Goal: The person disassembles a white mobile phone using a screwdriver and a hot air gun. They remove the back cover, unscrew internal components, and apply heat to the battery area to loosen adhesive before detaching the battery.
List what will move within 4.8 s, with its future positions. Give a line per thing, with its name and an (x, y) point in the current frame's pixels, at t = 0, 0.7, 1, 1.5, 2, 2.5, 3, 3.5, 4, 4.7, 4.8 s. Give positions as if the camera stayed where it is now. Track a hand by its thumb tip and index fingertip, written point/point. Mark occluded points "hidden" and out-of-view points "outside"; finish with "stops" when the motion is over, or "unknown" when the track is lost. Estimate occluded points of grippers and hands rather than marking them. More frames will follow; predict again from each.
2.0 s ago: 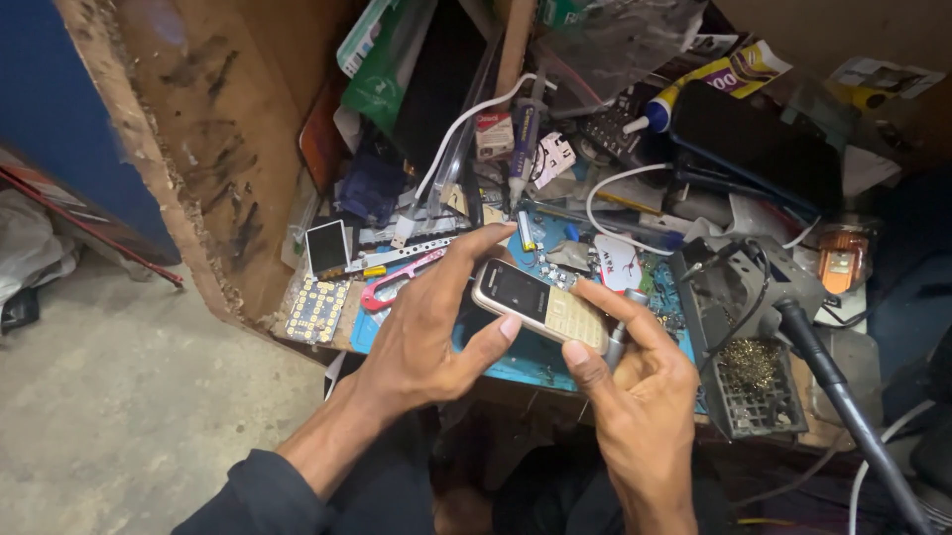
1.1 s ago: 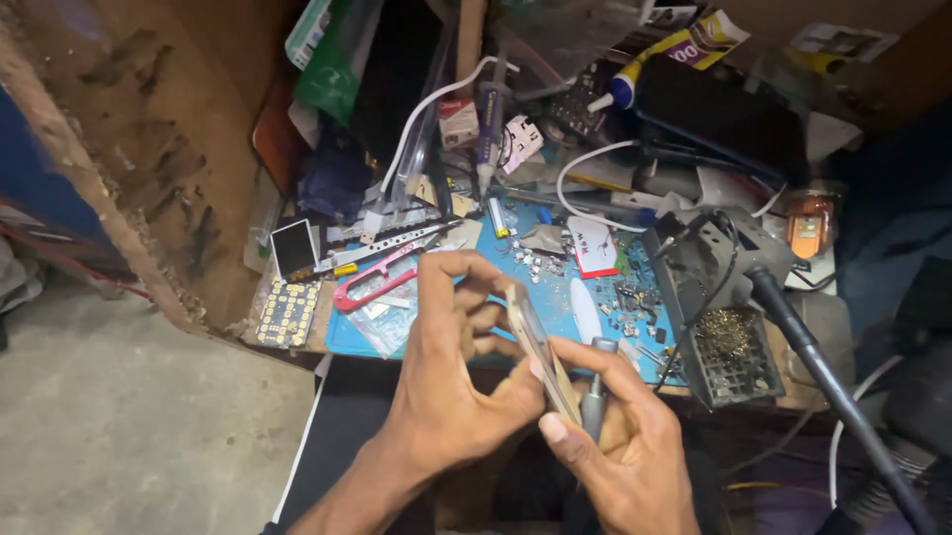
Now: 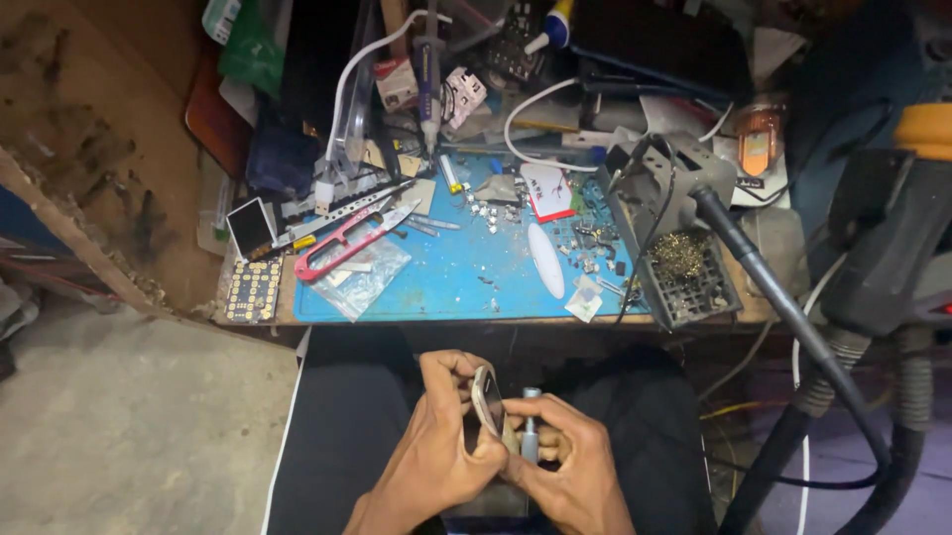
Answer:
white keypad mobile phone: (492, 412) (486, 410) (478, 415) (480, 414) (490, 420) (506, 428) (502, 439) (499, 438) (506, 423) stops
silver precision screwdriver: (530, 440) (546, 428) (549, 376) (451, 201) (438, 205) stops
left hand: (490, 428)/(466, 370) (471, 386)/(467, 343) (459, 386)/(464, 349) (459, 386)/(464, 351) (474, 403)/(466, 349) (510, 422)/(494, 371) (509, 435)/(501, 384) (505, 432)/(499, 386) (500, 420)/(499, 375) (486, 418)/(469, 366) (486, 417)/(467, 367)
right hand: (498, 458)/(501, 410) (545, 411)/(532, 381) (554, 358)/(585, 312) (455, 185)/(482, 134) (527, 395)/(522, 374) (522, 440)/(517, 389) (508, 456)/(512, 374) (509, 459)/(510, 370) (495, 450)/(507, 369) (490, 456)/(495, 380) (488, 459)/(494, 379)

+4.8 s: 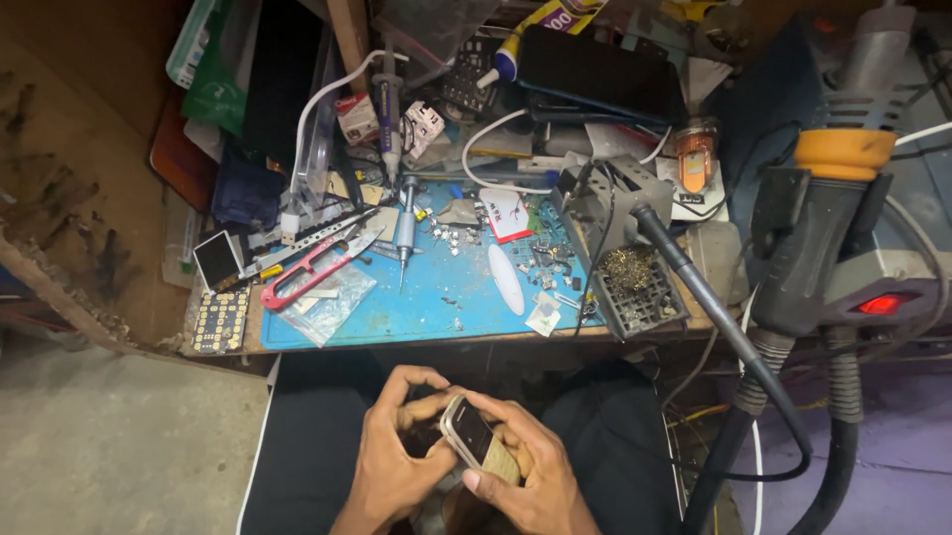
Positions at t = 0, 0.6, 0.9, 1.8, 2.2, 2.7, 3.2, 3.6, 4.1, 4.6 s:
white keypad mobile phone: (479, 443) (477, 437) (473, 437) (487, 423) (493, 437) (489, 438) (482, 446) (485, 448) (494, 428) (475, 422)
left hand: (462, 435)/(443, 386) (484, 440)/(437, 374) (476, 444)/(438, 384) (479, 430)/(472, 378) (487, 451)/(473, 406) (491, 449)/(478, 414) (483, 442)/(484, 434) (479, 436)/(471, 443) (463, 412)/(464, 382) (446, 402)/(447, 405)
right hand: (464, 476)/(469, 396) (477, 454)/(478, 393) (475, 456)/(473, 396) (484, 455)/(488, 385) (487, 457)/(485, 396) (495, 457)/(481, 407) (498, 460)/(473, 434) (498, 454)/(481, 419) (492, 446)/(483, 394) (501, 424)/(475, 431)

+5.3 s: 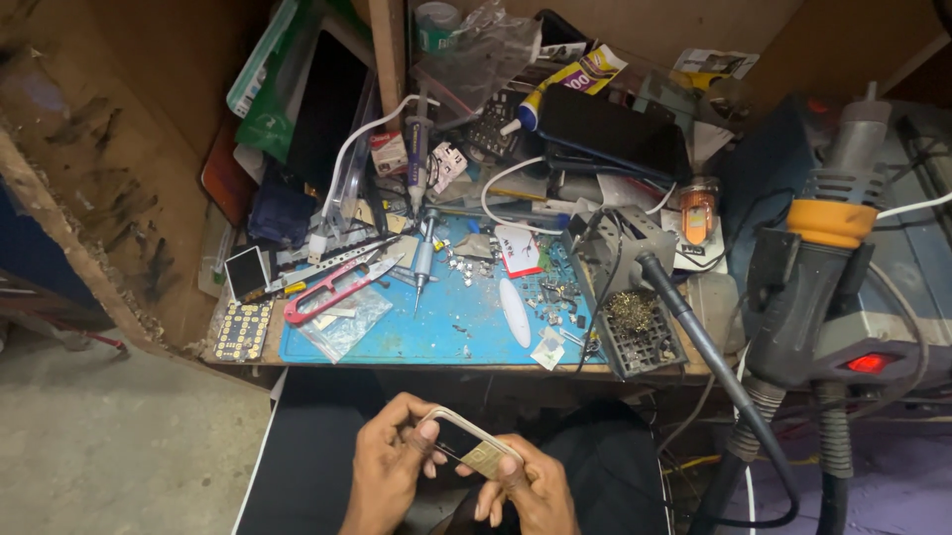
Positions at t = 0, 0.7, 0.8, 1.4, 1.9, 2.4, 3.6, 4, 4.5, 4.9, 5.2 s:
white keypad mobile phone: (469, 443) (478, 456) (478, 458) (492, 438) (461, 304) (461, 317) (474, 341) (459, 338) (482, 335) (488, 346) (478, 353)
left hand: (435, 419)/(442, 423) (450, 443)/(459, 401) (458, 446)/(454, 401) (487, 435)/(434, 373) (463, 309)/(393, 242) (469, 327)/(394, 260) (479, 352)/(391, 273) (463, 358)/(393, 286) (501, 360)/(454, 300) (520, 374)/(462, 316) (513, 372)/(459, 322)
right hand: (508, 450)/(474, 445) (486, 475)/(471, 427) (477, 475)/(469, 422) (491, 453)/(490, 393) (469, 317)/(458, 262) (471, 331)/(457, 281) (478, 357)/(461, 295) (464, 362)/(453, 300) (507, 364)/(468, 301) (521, 375)/(468, 313) (514, 367)/(465, 316)

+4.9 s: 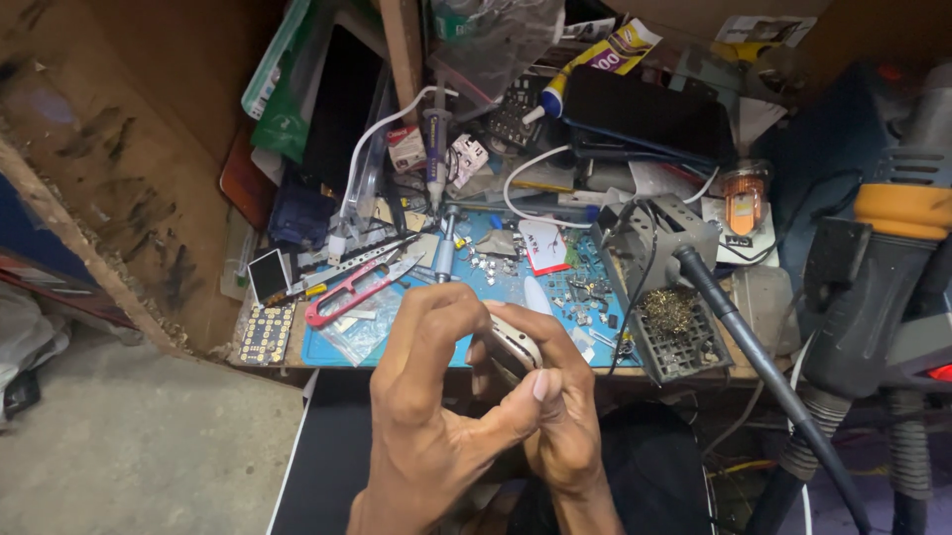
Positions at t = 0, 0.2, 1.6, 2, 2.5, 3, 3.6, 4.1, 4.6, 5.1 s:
white keypad mobile phone: (513, 346) (503, 353) (502, 344) (503, 332) (496, 335) (421, 365) (398, 388) (424, 397) (428, 368) (424, 304)
silver precision screwdriver: (443, 256) (443, 256) (443, 256) (443, 256) (443, 256) (443, 256) (443, 256) (449, 256) (498, 247) (520, 306)
left hand: (548, 376)/(485, 316) (540, 374)/(482, 322) (502, 342)/(462, 313) (486, 345)/(450, 285) (482, 348)/(440, 286) (423, 378)/(369, 314) (393, 394)/(359, 324) (414, 401)/(367, 345) (425, 374)/(374, 320) (432, 317)/(380, 257)
right hand: (548, 377)/(494, 310) (542, 368)/(490, 314) (554, 349)/(513, 311) (538, 358)/(504, 313) (520, 361)/(494, 317) (433, 386)/(418, 355) (402, 421)/(393, 376) (449, 274)/(465, 253) (500, 260)/(516, 209) (491, 315)/(516, 293)

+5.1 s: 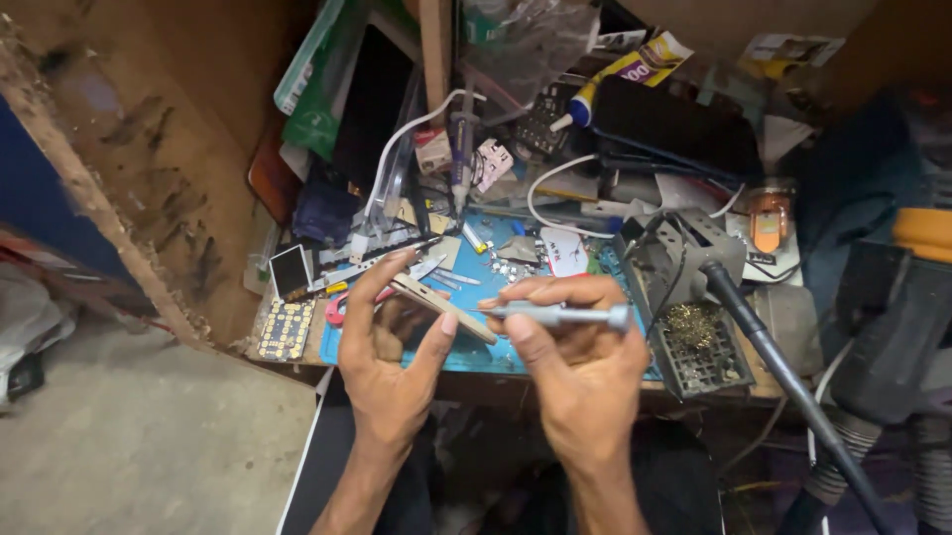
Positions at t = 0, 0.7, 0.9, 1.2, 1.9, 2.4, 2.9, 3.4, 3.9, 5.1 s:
silver precision screwdriver: (547, 315) (507, 329) (491, 336) (475, 348) (494, 350) (500, 345) (488, 329) (496, 341) (489, 337) (546, 328)
left hand: (451, 321)/(401, 259) (466, 327)/(408, 268) (464, 329)/(412, 271) (465, 329)/(414, 274) (473, 325)/(424, 268) (487, 325)/(436, 279) (468, 333)/(437, 265) (459, 331)/(423, 260) (465, 332)/(423, 262) (431, 313)/(415, 293)
right hand: (514, 323)/(541, 301) (477, 331)/(498, 313) (465, 333)/(486, 323) (454, 338)/(480, 331) (467, 345)/(499, 332) (469, 341)/(504, 328) (464, 336)/(487, 313) (470, 345)/(491, 329) (471, 341)/(487, 326) (524, 339)/(538, 319)

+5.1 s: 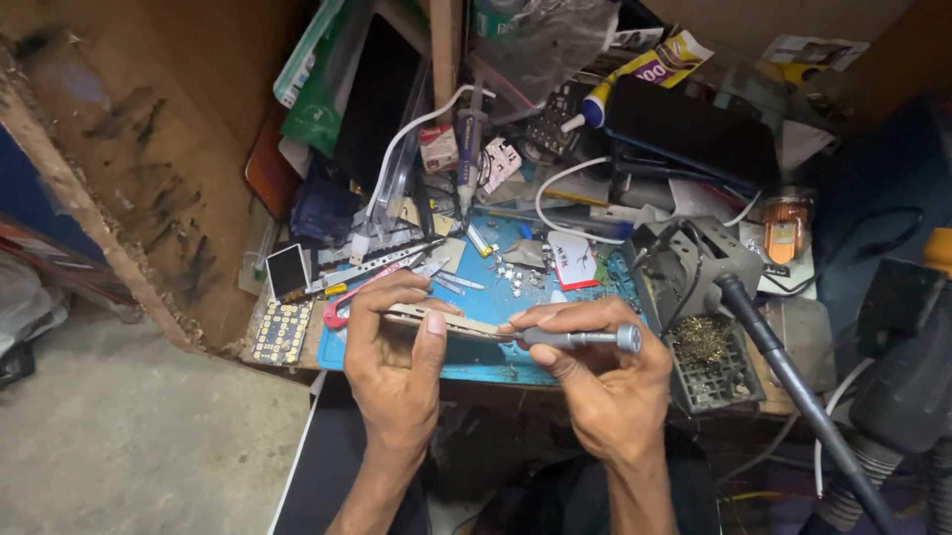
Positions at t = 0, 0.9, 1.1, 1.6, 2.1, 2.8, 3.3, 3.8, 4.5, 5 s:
white keypad mobile phone: (443, 322) (443, 322) (440, 320) (443, 320) (443, 322) (445, 325) (445, 319) (440, 314) (397, 308) (398, 308)
silver precision screwdriver: (559, 339) (553, 320) (549, 326) (579, 331) (569, 336) (561, 321) (562, 318) (569, 319) (544, 341) (547, 341)
left hand: (435, 316)/(419, 294) (443, 320)/(425, 297) (439, 313)/(421, 297) (436, 313)/(418, 297) (435, 317)/(417, 300) (443, 320)/(422, 303) (439, 309)/(419, 293) (431, 305)/(412, 290) (354, 298)/(360, 283) (355, 299)/(359, 286)
right hand: (532, 346)/(547, 326) (522, 320)/(535, 308) (524, 327)/(539, 313) (558, 334)/(571, 317) (545, 341)/(558, 325) (527, 328)/(546, 312) (533, 318)/(545, 306) (551, 319)/(562, 304) (521, 341)/(547, 328) (521, 342)/(549, 326)

